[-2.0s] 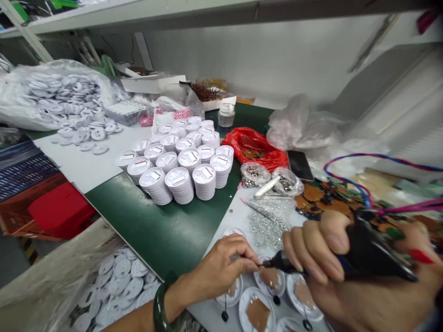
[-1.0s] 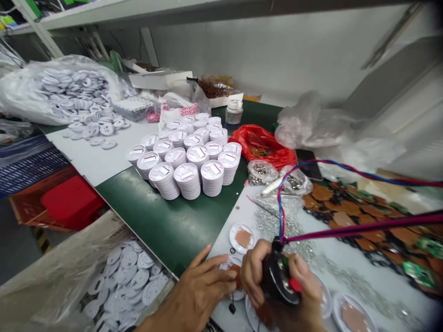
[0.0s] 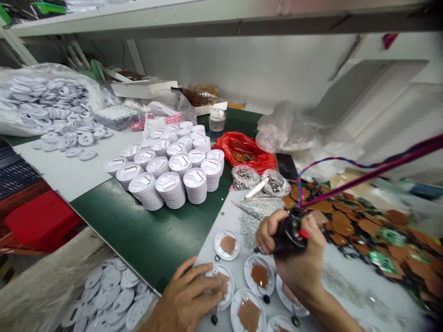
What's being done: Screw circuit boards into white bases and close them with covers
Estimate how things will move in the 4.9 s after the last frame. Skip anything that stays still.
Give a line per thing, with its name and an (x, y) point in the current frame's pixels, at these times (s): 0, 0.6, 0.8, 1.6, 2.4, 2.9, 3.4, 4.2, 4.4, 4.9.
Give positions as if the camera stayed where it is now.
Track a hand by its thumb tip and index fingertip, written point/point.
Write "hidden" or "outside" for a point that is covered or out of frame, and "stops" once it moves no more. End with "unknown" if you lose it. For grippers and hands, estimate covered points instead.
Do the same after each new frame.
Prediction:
black electric screwdriver with red button: (287, 236) (296, 239) (299, 237) (289, 250) (274, 259) (239, 258) (241, 267) (288, 230) (278, 232) (302, 240)
left hand: (213, 299)/(225, 296) (244, 257)/(249, 248) (252, 256)/(251, 254) (241, 269)/(239, 269) (224, 274)/(228, 279) (209, 302)/(223, 295) (207, 300)/(221, 294) (222, 248)/(234, 233) (226, 252)/(236, 233) (257, 258)/(256, 258)
right hand: (306, 213)/(276, 236) (329, 212)/(286, 240) (334, 210)/(290, 238) (323, 216)/(279, 253) (314, 225)/(263, 267) (252, 235)/(225, 264) (255, 243)/(227, 273) (304, 211)/(275, 232) (293, 213)/(268, 234) (334, 214)/(291, 241)

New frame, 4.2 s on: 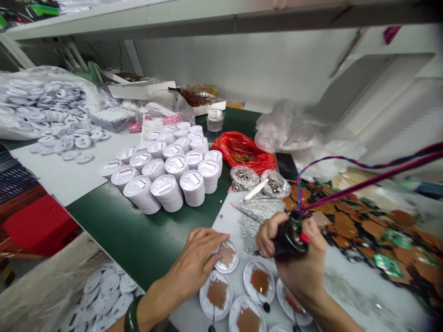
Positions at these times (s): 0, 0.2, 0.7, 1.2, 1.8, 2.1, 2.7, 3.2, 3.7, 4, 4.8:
black electric screwdriver with red button: (287, 238) (277, 240) (302, 251) (324, 264) (308, 325) outside (309, 265) (313, 260) (328, 284) outside outside
left hand: (220, 253)/(232, 237) (224, 258)/(234, 237) (256, 264)/(255, 264) (258, 280)/(258, 279) outside/(248, 331) outside outside/(244, 330) (243, 283)/(252, 269) (257, 286)/(255, 292) (246, 323)/(255, 324) outside
right hand: (305, 217)/(274, 240) (293, 219)/(266, 241) (337, 222)/(291, 251) (373, 232)/(315, 269) (322, 289)/(286, 328) (337, 304)/outside (350, 242)/(299, 264) (353, 236)/(302, 259) (383, 247)/(321, 285) (358, 289)/outside outside

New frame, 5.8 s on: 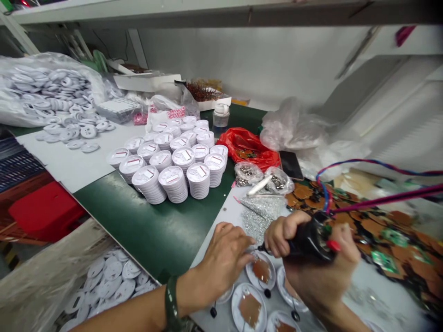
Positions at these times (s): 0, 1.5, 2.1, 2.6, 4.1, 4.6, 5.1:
black electric screwdriver with red button: (306, 240) (331, 259) (339, 282) (300, 288) hidden hidden outside
left hand: (255, 259)/(257, 249) (256, 266)/(253, 261) (250, 282)/(257, 284) (241, 321)/(250, 313) outside outside (274, 307)/(281, 293)
right hand: (344, 222)/(296, 240) (375, 235)/(318, 254) (382, 253)/(320, 285) (323, 266)/(282, 291) unknown

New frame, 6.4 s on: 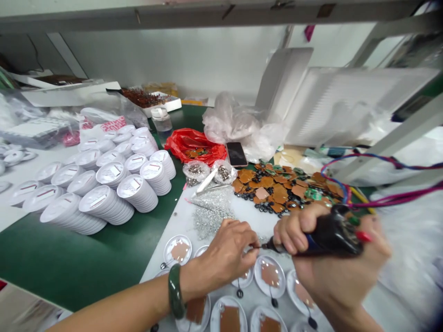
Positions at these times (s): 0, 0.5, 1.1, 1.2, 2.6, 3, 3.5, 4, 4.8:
black electric screwdriver with red button: (323, 236) (349, 300) outside outside outside (273, 236) (293, 237) (328, 253) (353, 303)
left hand: (256, 250)/(259, 252) (256, 295)/(257, 298) (248, 312)/(246, 317) (250, 315)/(246, 319) outside (235, 325)/(231, 325) (235, 258)/(237, 270) (265, 262)/(257, 262) (262, 299)/(253, 298)
right hand: (378, 208)/(316, 234) (411, 252)/(335, 300) outside outside (337, 316)/(274, 331) (294, 212)/(266, 234) (316, 214)/(282, 232) (379, 227)/(321, 250) (416, 265)/(349, 311)

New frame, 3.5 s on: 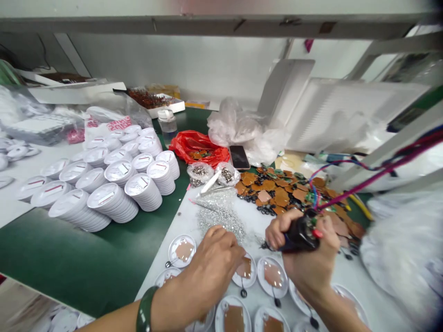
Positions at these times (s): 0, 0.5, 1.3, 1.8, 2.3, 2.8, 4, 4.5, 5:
black electric screwdriver with red button: (298, 235) (331, 250) (356, 292) (347, 318) (287, 331) (319, 330) (317, 240) (324, 241) (340, 255)
left hand: (239, 258)/(241, 269) (267, 261)/(259, 262) (266, 296)/(256, 296) (254, 321)/(252, 316) outside outside (260, 248)/(258, 253) (257, 250)/(259, 252) (259, 262)/(256, 268)
right hand: (320, 214)/(287, 231) (377, 226)/(325, 246) (410, 258)/(352, 299) (375, 278)/(323, 322) (301, 298)/outside (354, 318)/outside (354, 216)/(305, 236) (370, 217)/(316, 238) (397, 221)/(332, 251)

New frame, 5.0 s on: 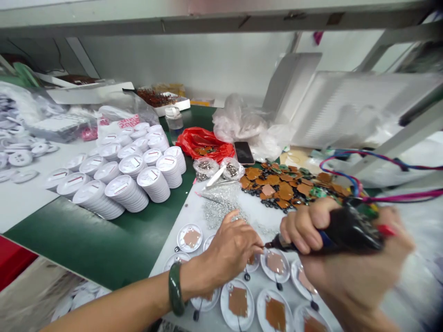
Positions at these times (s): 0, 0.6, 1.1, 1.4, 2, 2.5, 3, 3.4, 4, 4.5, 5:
black electric screwdriver with red button: (336, 233) (357, 265) (332, 285) (295, 283) (302, 293) (317, 303) (266, 279) (259, 279) (311, 324) outside outside
left hand: (262, 248)/(259, 253) (257, 262)/(260, 269) (240, 301)/(246, 302) (230, 304)/(234, 305) (246, 302)/(242, 308) (247, 308)/(248, 316) (239, 316)/(237, 320) (238, 312)/(237, 319) (236, 317)/(239, 316) (240, 324)/(242, 318) (269, 313)/(265, 320)
right hand: (390, 202)/(328, 229) (434, 237)/(347, 263) (370, 258)/(313, 289) (322, 250)/(279, 287) (343, 259)/(290, 298) (352, 274)/(300, 308) (283, 249)/(251, 280) (276, 252)/(245, 284) (336, 299)/outside outside outside

